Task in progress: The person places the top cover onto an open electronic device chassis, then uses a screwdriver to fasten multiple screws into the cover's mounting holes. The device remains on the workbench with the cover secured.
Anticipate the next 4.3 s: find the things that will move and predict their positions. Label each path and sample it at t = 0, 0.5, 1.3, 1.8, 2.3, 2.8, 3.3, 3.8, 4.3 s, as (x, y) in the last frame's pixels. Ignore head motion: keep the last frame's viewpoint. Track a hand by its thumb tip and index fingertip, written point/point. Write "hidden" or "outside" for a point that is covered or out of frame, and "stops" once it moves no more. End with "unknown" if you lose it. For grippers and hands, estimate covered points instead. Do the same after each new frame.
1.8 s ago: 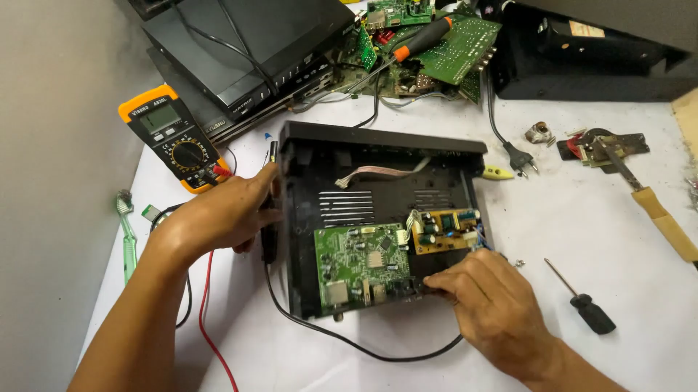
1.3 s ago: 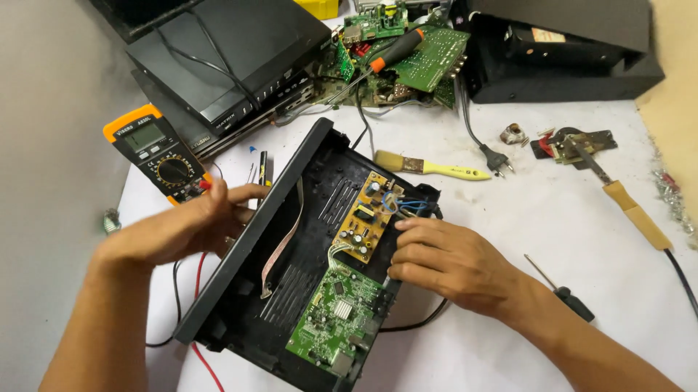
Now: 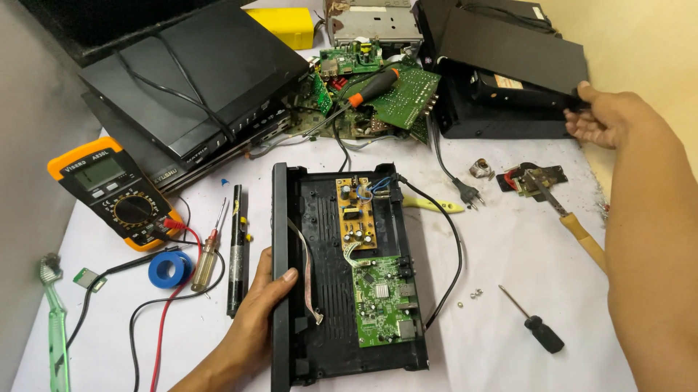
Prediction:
black device chassis with circuit boards: (349, 272) (352, 271) (347, 268) (322, 272) (300, 273) (292, 272) (294, 271) (294, 270) (288, 270)
black metal top cover: (513, 50) (539, 42) (510, 229) (411, 259) (385, 261) (372, 261) (376, 258) (379, 259) (360, 266)
left hand: (289, 271)/(270, 247) (294, 269)/(301, 249) (293, 269)/(299, 243) (295, 270)/(302, 241) (301, 273)/(303, 244) (299, 275)/(301, 241) (300, 274)/(303, 238) (299, 271)/(303, 241) (305, 278)/(302, 241)
right hand: (582, 82)/(575, 107) (627, 59)/(612, 70) (526, 111)/(517, 139) (432, 147)/(417, 176) (413, 149)/(402, 161) (396, 146)/(389, 158) (394, 145)/(386, 161) (397, 147)/(392, 169) (391, 149)/(386, 174)

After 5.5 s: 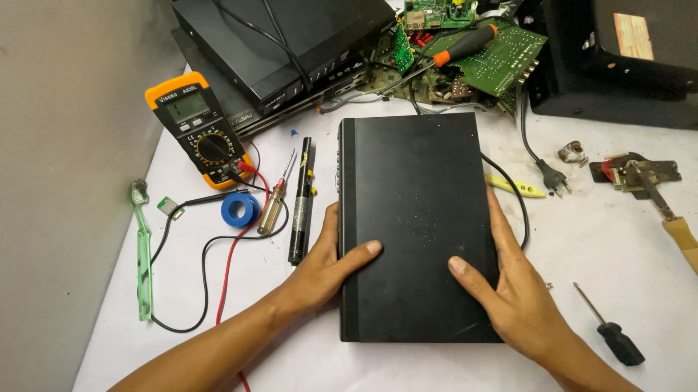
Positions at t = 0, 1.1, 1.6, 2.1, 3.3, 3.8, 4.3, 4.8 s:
black device chassis with circuit boards: (349, 229) (332, 226) (334, 221) (341, 226) (296, 197) (312, 198) (325, 213) (337, 211)
black metal top cover: (423, 226) (401, 233) (397, 230) (404, 238) (378, 176) (384, 167) (377, 179) (384, 178)
left hand: (374, 241)/(363, 204) (366, 232)/(366, 216) (360, 228)/(364, 216) (362, 239)/(366, 224) (336, 190)/(345, 174) (347, 171)/(352, 163) (357, 199)/(331, 176) (366, 198)/(336, 177)
right hand: (455, 257)/(486, 181) (475, 268)/(471, 233) (481, 282)/(470, 235) (488, 157)/(460, 166) (576, 205)/(557, 184) (539, 306)/(525, 295) (564, 291)/(547, 279) (559, 292)/(548, 286)

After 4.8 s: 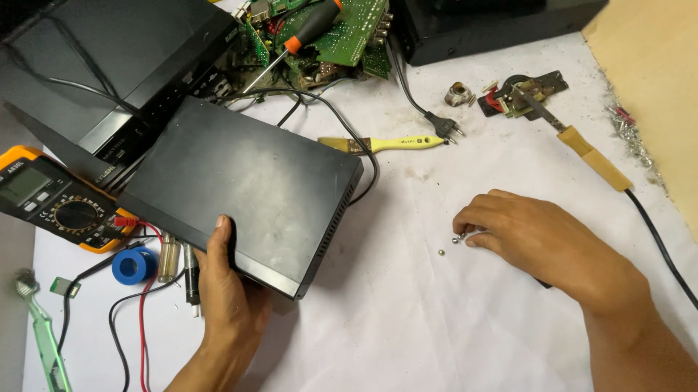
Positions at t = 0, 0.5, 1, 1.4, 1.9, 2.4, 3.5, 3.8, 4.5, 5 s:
black metal top cover: (250, 191) (249, 190) (247, 193) (259, 191) stops
small silver screw: (461, 236) (461, 233) (447, 215) (393, 193) (372, 173) (376, 173) (373, 175) stops
left hand: (222, 222)/(204, 204) (223, 219)/(223, 214) (227, 220)/(238, 217) (237, 225)/(258, 217) (234, 227)/(255, 228) (238, 227)/(255, 223) (241, 227)/(263, 224) (244, 227)/(258, 234) (244, 227)/(262, 239) (245, 226)/(258, 241)
right hand: (469, 241)/(461, 237) (467, 237)/(471, 238) (456, 222)/(451, 215) (401, 197)/(394, 191) (381, 177)/(379, 169) (382, 176)/(382, 165) (377, 184)/(378, 168) (373, 182)/(376, 170) stops

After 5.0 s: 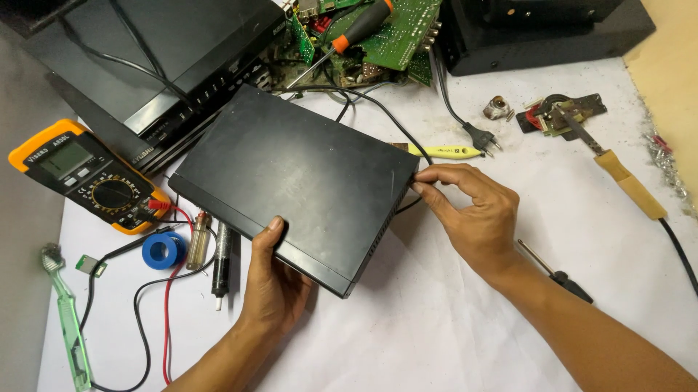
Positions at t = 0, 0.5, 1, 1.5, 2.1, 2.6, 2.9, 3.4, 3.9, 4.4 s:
small black-handled screwdriver: (560, 278) (560, 278) (560, 278) (560, 278) (468, 204) (467, 201) (465, 198) (467, 193) (467, 192) (467, 188)
left hand: (282, 220)/(292, 236) (281, 220)/(293, 237) (281, 220)/(294, 227) (281, 222)/(296, 225) (284, 219)/(298, 235) (284, 220)/(295, 236) (287, 220)/(301, 227) (289, 220)/(304, 221) (292, 221)/(305, 224) (292, 220)/(309, 219)
right hand: (417, 183)/(421, 176) (417, 185)/(419, 180) (414, 184)/(423, 178) (550, 296)/(558, 260) (466, 211)/(459, 194) (466, 209)/(458, 192) (467, 212)/(452, 177) (461, 199)/(468, 190) (459, 191)/(458, 183) (462, 179)/(459, 176)

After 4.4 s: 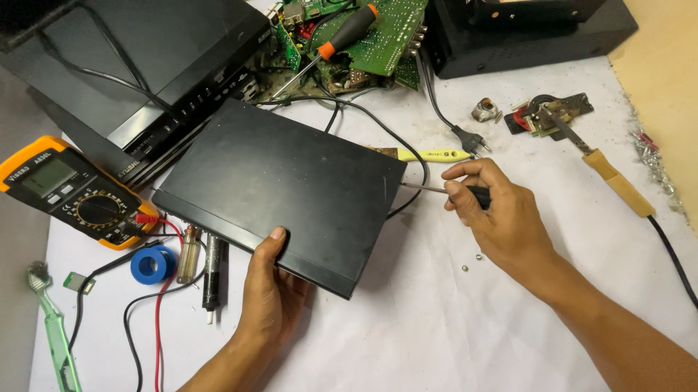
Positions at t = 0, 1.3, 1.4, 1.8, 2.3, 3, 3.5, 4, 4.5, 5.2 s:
small black-handled screwdriver: (456, 193) (451, 182) (449, 187) (450, 186) (450, 185) (447, 185) (446, 187) (447, 188) (442, 194) (433, 194)
left hand: (281, 230)/(299, 229) (283, 230)/(294, 234) (283, 230)/(294, 237) (284, 229)/(296, 238) (282, 230)/(295, 235) (283, 231)/(295, 239) (283, 230)/(297, 241) (284, 231)/(298, 245) (292, 230)/(295, 239) (300, 233)/(288, 212)
right hand: (450, 185)/(448, 181) (443, 174)/(448, 168) (453, 163)/(443, 170) (445, 169)/(441, 171) (438, 192)/(445, 172) (444, 174)/(443, 184) (439, 176)/(434, 202) (437, 200)/(448, 179) (427, 203)/(433, 188) (427, 190)/(427, 187)

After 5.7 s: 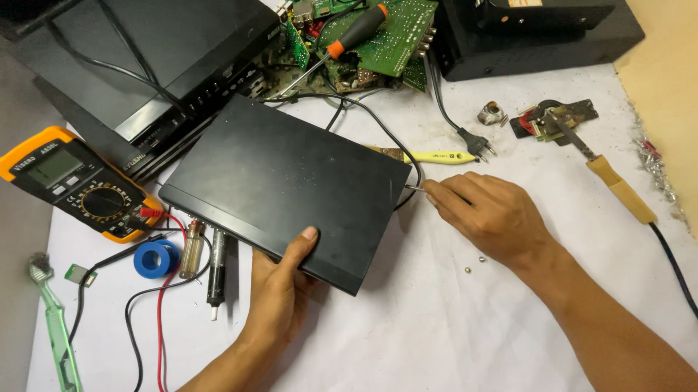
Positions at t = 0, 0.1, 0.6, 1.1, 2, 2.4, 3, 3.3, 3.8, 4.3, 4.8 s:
small black-handled screwdriver: (434, 194) (444, 200) (443, 201) (442, 207) (444, 206) (444, 201) (476, 206) (526, 243) (518, 243) (522, 230) (423, 269)
small silver screw: (488, 253) (488, 253) (488, 253) (488, 253) (488, 253) (488, 253) (488, 253) (488, 253) (487, 245) (481, 233) (382, 262)
left hand: (311, 229)/(298, 212) (309, 229)/(294, 211) (309, 229)/(295, 211) (312, 230)/(295, 211) (311, 230)/(305, 215) (314, 230)/(306, 214) (314, 229)/(308, 235) (312, 229)/(310, 223) (311, 230)/(314, 226) (312, 231)/(295, 267) (310, 232)/(288, 282)
right hand: (432, 192)/(428, 185) (430, 201)/(419, 186) (425, 196)/(419, 186) (421, 196)/(419, 191) (419, 201)/(417, 192) (419, 197)/(411, 199) (454, 203)/(443, 211) (496, 252)/(490, 250) (491, 251)/(485, 251) (487, 237)/(483, 237) (389, 274)/(388, 263)

